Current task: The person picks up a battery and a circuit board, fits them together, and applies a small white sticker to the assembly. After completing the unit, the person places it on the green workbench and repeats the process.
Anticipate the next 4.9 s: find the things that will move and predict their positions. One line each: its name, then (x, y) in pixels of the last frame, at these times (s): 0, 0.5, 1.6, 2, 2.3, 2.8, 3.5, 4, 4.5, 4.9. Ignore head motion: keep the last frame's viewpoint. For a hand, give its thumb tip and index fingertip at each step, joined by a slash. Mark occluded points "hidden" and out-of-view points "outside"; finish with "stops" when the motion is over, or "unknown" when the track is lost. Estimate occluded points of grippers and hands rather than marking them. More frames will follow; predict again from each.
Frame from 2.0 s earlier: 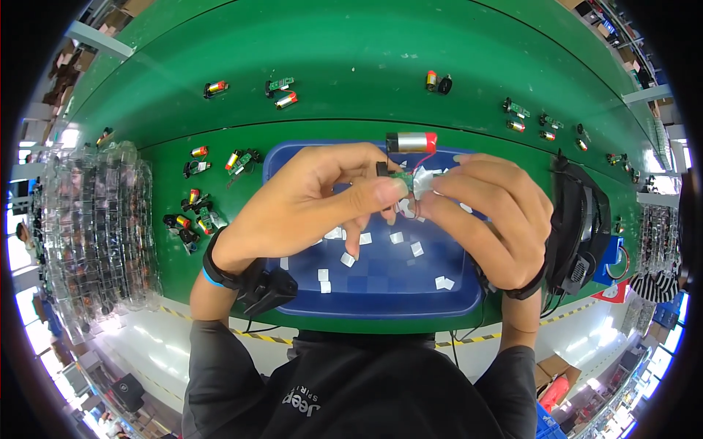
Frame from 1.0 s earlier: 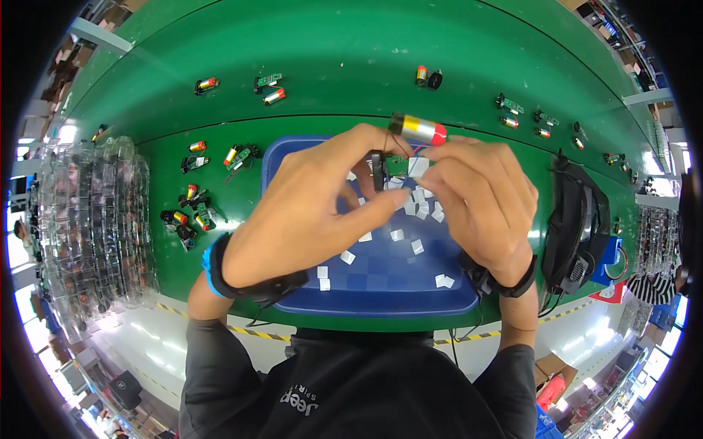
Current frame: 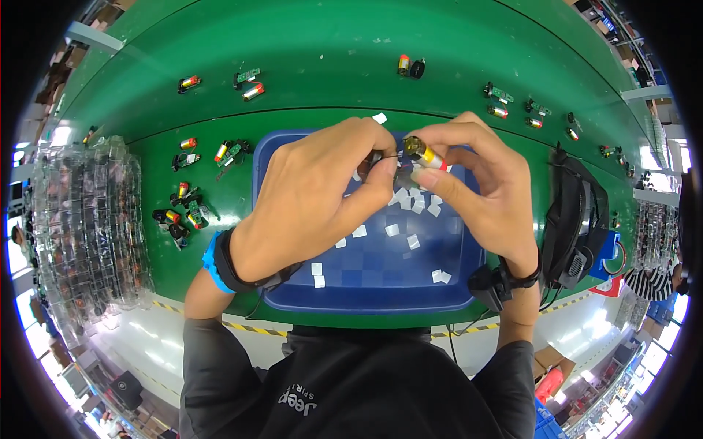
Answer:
battery and circuit board unit: (406, 160) (401, 167) (405, 171) (413, 172) (419, 157) (412, 161) (515, 220) (386, 38) (307, 60) (307, 60)
battery and circuit board unit: (250, 85) (250, 85) (250, 85) (250, 85) (250, 85) (250, 85) hidden hidden (216, 85) (350, 108)
left hand: (389, 170)/(383, 155) (380, 171)/(388, 164) (392, 199)/(413, 164) (411, 201)/(418, 161) (413, 180)/(425, 137) (374, 179)/(380, 126) (312, 136)/(317, 102) (324, 37)/(320, 36) (210, 79)/(211, 69) (342, 116)/(343, 97)
right hand: (420, 180)/(417, 139) (426, 186)/(436, 162) (440, 187)/(437, 173) (443, 192)/(434, 177) (446, 193)/(460, 177) (404, 191)/(416, 175) (398, 166)/(382, 190) (417, 200)/(416, 141) (417, 206)/(412, 171) (428, 191)/(437, 158)

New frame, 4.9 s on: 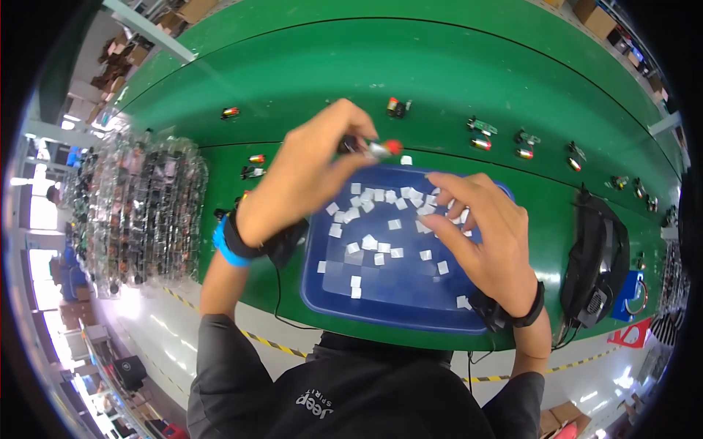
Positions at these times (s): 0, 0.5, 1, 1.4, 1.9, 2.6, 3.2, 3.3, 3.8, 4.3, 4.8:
battery and circuit board unit: (370, 147) (426, 190) (423, 183) (431, 192) (440, 173) (443, 176) (420, 209) (419, 207) (426, 191) (429, 193) (440, 183)
small white sticker paper: hidden (438, 204) (439, 198) (452, 205) hidden hidden hidden hidden hidden hidden hidden
left hand: (366, 155)/(366, 138) (415, 202)/(435, 175) (410, 196)/(409, 198) (418, 185)/(433, 193) (424, 196)/(430, 180) (421, 187)/(424, 177) (410, 183)/(423, 201) (409, 182)/(423, 201) (424, 208)/(445, 193) (439, 222)/(449, 183) (438, 209)/(439, 160)
right hand: (428, 217)/(434, 187) (448, 225)/(451, 205) (454, 218)/(451, 195) (471, 224)/(462, 204) (456, 193)/(464, 178) (468, 184)/(463, 157) (436, 232)/(441, 215) (435, 234)/(440, 217) (457, 216)/(454, 199) (452, 218)/(452, 196) (441, 207)/(452, 195)

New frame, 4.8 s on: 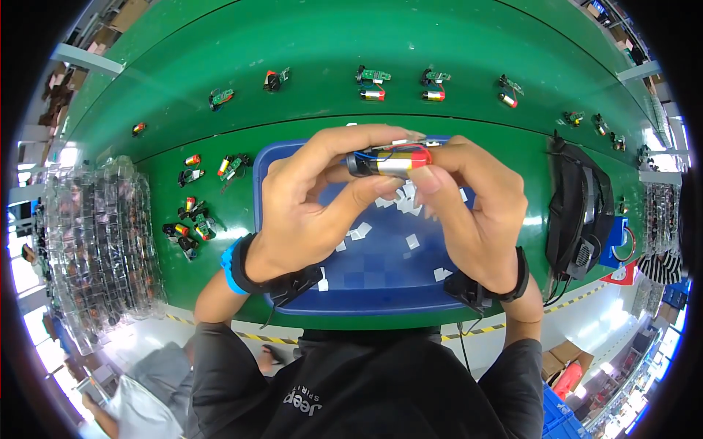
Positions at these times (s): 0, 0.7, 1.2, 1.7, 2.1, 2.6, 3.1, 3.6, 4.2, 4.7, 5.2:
battery and circuit board unit: (390, 161) (359, 72) (220, 89) stops
battery and circuit board unit: (275, 80) (275, 80) (268, 80) (404, 133) (380, 138) (399, 142) (401, 162) (388, 153) (385, 175) (374, 181) (382, 172)
small white sticker paper: hidden hidden hidden hidden (394, 172) (407, 161) hidden hidden hidden hidden hidden
left hand: (395, 187)/(389, 125) (370, 84)/(363, 65) (271, 84)/(260, 71) (373, 157)/(388, 133) (350, 178)/(362, 175) (395, 190)/(386, 139) (388, 186)/(385, 151) (379, 179)/(374, 147) (370, 162)/(382, 169) (371, 143)/(405, 147) (381, 151)/(415, 171)
right hand: (399, 183)/(411, 166) (428, 152)/(400, 140) (402, 230)/(379, 193) (415, 160)/(431, 139) (406, 188)/(415, 159) (412, 160)/(418, 143) (428, 169)/(424, 159) (411, 165)/(414, 134) (414, 189)/(416, 169) (415, 187)/(421, 172) (422, 184)/(430, 165)

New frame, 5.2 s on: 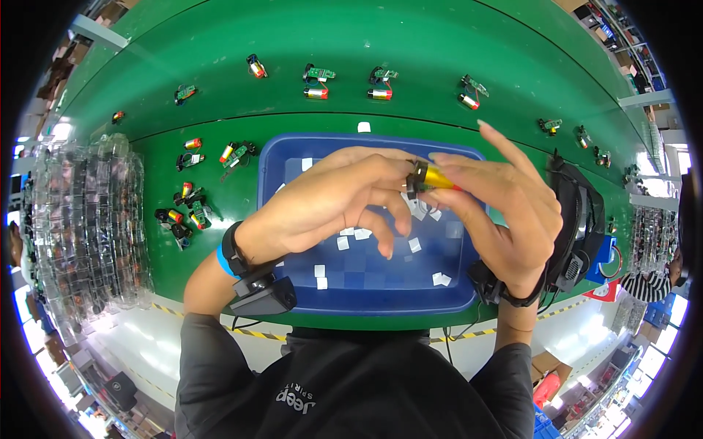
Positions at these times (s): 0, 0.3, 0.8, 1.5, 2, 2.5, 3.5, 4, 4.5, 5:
battery and circuit board unit: (428, 178) (400, 180) (387, 179) (435, 146) (450, 159) (432, 194) (257, 58) stops
battery and circuit board unit: (317, 82) (317, 82) (317, 82) (317, 82) (317, 82) (317, 82) (312, 76) (451, 177) (465, 188) (457, 156)
small white sticker paper: hidden hidden hidden hidden hidden hidden hidden (442, 177) (450, 189) hidden
left hand: (403, 154)/(430, 177) (405, 160)/(427, 170) (408, 199)/(425, 178) (409, 173)/(422, 132) (413, 170)/(420, 138) (419, 202)/(408, 180) (301, 92)/(301, 60) (411, 190)/(440, 137) (407, 195)/(420, 199) (399, 139)/(396, 110)
right hand: (440, 191)/(454, 174) (438, 195)/(449, 172) (438, 197)/(439, 177) (444, 187)/(463, 160) (438, 176)/(446, 157) (415, 177)/(422, 138) (430, 190)/(436, 145) (456, 188)/(461, 170) (468, 198)/(471, 187) (452, 178)/(460, 158)

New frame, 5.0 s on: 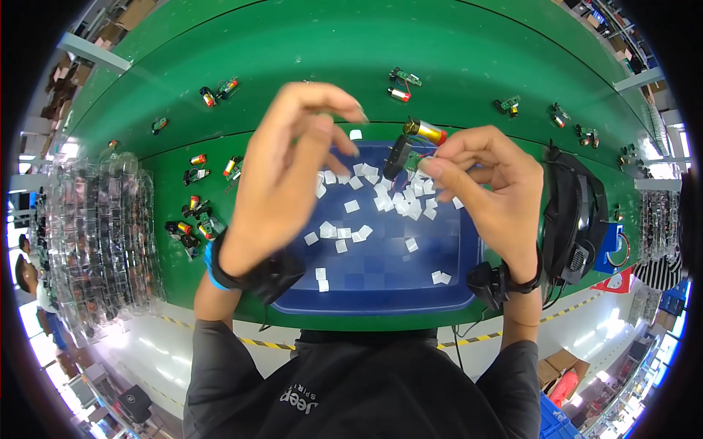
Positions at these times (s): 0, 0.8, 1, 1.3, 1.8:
battery and circuit board unit: (414, 147) (397, 153) (405, 165) (390, 181) (384, 175)
left hand: (368, 140)/(365, 115) (375, 152)/(384, 145) (377, 159)/(384, 158) (374, 149)/(387, 161) (389, 169)/(404, 164)
right hand: (428, 173)/(435, 153) (420, 158)/(413, 128) (410, 174)/(410, 143) (411, 190)/(412, 176) (421, 186)/(417, 175)

